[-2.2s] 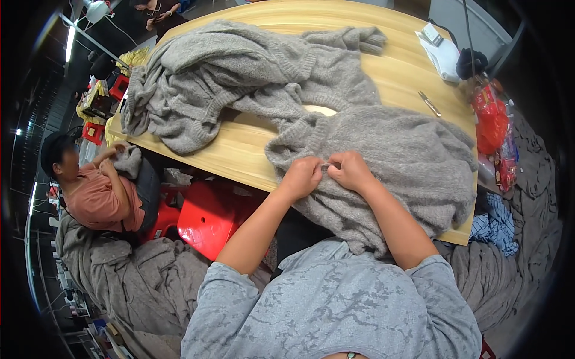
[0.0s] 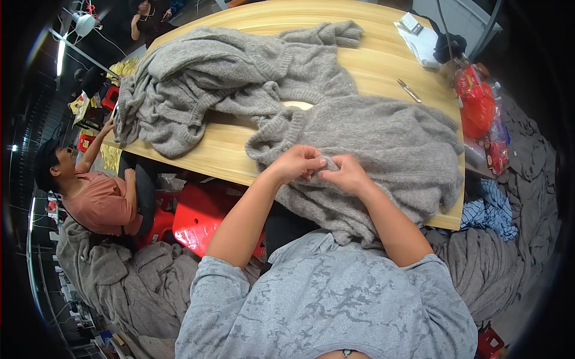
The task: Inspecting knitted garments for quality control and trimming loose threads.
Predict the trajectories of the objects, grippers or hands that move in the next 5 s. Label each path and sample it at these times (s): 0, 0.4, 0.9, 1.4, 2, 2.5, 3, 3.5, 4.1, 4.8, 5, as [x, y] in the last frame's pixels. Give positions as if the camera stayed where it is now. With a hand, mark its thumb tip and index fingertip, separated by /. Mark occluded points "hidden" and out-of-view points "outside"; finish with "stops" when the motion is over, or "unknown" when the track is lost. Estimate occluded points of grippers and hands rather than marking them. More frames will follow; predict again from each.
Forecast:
grey knitted cardigan: [364, 162] [362, 163] [361, 161] [362, 153] [363, 154] [363, 152] [361, 152] [361, 157] [371, 160] [382, 158] [370, 159]
left hand: [326, 162]/[322, 167] [325, 158]/[321, 165] [323, 179]/[323, 175] [327, 172]/[329, 166] [329, 167]/[331, 160] [329, 167]/[327, 165] [327, 171]/[328, 168] [326, 162]/[325, 166] [347, 168]/[348, 162] [337, 181]/[337, 176] [340, 177]/[344, 172]
right hand: [324, 172]/[326, 172] [329, 173]/[325, 175] [342, 176]/[337, 172] [334, 164]/[336, 163] [333, 166]/[337, 162] [335, 165]/[336, 164] [336, 166]/[337, 162] [338, 165]/[339, 163] [357, 175]/[360, 171] [347, 184]/[347, 178] [359, 165]/[356, 163]

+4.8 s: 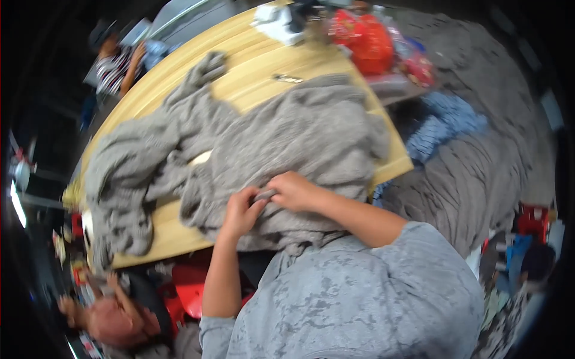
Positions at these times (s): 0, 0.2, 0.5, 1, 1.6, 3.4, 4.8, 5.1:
grey knitted cardigan: [292, 157] [280, 167] [281, 166] [277, 163] [280, 162] [278, 169] stops
left hand: [264, 203]/[262, 199] [263, 199]/[263, 192] [269, 201]/[268, 197] [270, 193]/[270, 187] [271, 191]/[271, 183] [271, 191]/[270, 192] [280, 306]/[273, 294] [280, 311]/[274, 298]
right hand: [274, 200]/[273, 194] [272, 178]/[270, 178] [276, 186]/[276, 183] [271, 182]/[276, 183] [276, 189]/[278, 182] stops

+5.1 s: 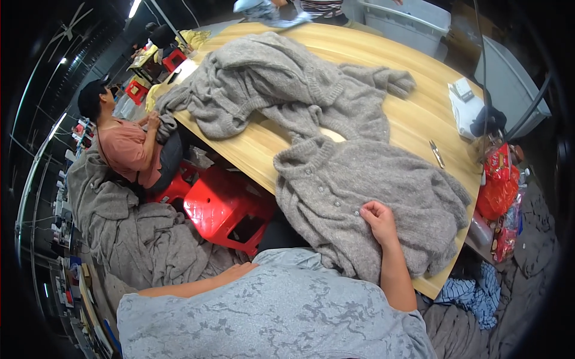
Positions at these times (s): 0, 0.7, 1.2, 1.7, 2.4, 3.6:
grey knitted cardigan: [373, 202] [372, 202] [380, 225] hidden hidden hidden
grey knitted cardigan: [355, 108] [355, 108] [355, 108] [355, 108] [355, 108] [345, 121]
left hand: [256, 282]/[264, 270] [224, 278]/[234, 270] [318, 210]/[333, 203] [321, 219]/[326, 217] [319, 225]/[326, 223] [361, 172]/[365, 168]
right hand: [360, 210]/[361, 212] [360, 223]/[375, 195] [335, 235]/[335, 217] unknown

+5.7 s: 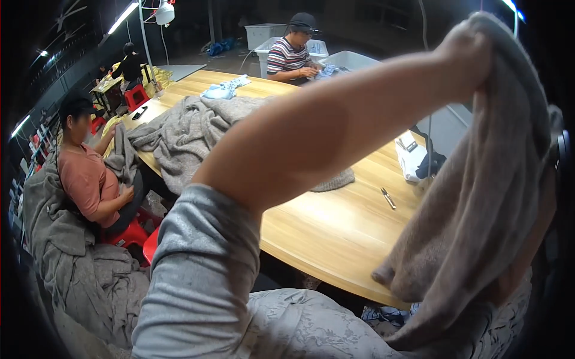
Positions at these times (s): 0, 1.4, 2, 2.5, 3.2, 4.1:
grey knitted cardigan: [481, 197] [379, 217] [353, 229] [351, 233] [362, 233] [352, 220]
left hand: [484, 36]/[485, 44] [281, 226]/[274, 223] [262, 222]/[259, 213] [288, 193]/[298, 188] [282, 231]/[287, 218] [279, 254]/[281, 247]
right hand: [555, 130]/[550, 122] [297, 284]/[298, 269] [408, 268]/[408, 262] [375, 239]/[376, 236] [392, 275]/[389, 262] [292, 259]/[294, 259]

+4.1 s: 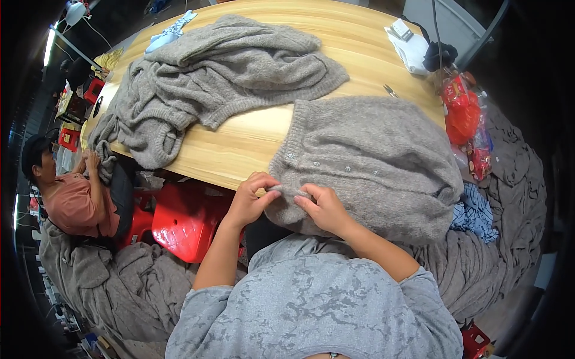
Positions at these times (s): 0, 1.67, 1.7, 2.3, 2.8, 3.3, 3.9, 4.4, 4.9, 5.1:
left hand: [279, 198]/[279, 188] [295, 174]/[295, 165] [294, 174]/[294, 164] [290, 162]/[286, 154] [287, 159]/[285, 157] [285, 161]/[285, 153] [284, 165]/[286, 150] [274, 160]/[274, 156] [301, 176]/[304, 169] [303, 170]/[302, 165]
right hand: [296, 201]/[299, 199] [295, 159]/[295, 157] [295, 159]/[295, 158] [292, 151]/[294, 155] [295, 156]/[294, 153] [292, 158]/[294, 158] [284, 158]/[288, 157] [330, 207]/[338, 203] [333, 192]/[338, 185] [310, 178]/[317, 168]

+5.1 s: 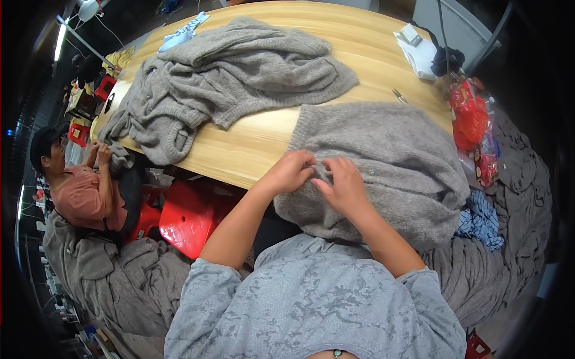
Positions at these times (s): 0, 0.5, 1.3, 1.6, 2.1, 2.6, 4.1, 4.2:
grey knitted cardigan: [373, 172] [372, 172] [373, 170] [372, 170] [384, 170] [384, 169] [380, 174] [380, 175]
left hand: [312, 171]/[311, 166] [313, 166]/[310, 172] [314, 185]/[313, 183] [307, 187]/[310, 180] [300, 182]/[302, 176] [295, 174]/[297, 169] [292, 164]/[294, 161] [293, 164]/[295, 161]
right hand: [318, 179]/[325, 169] [317, 174]/[321, 171] [316, 184]/[321, 181] [320, 177]/[320, 174] [305, 167]/[311, 171] [301, 166]/[305, 170] [294, 169]/[298, 165] [294, 169]/[297, 165]

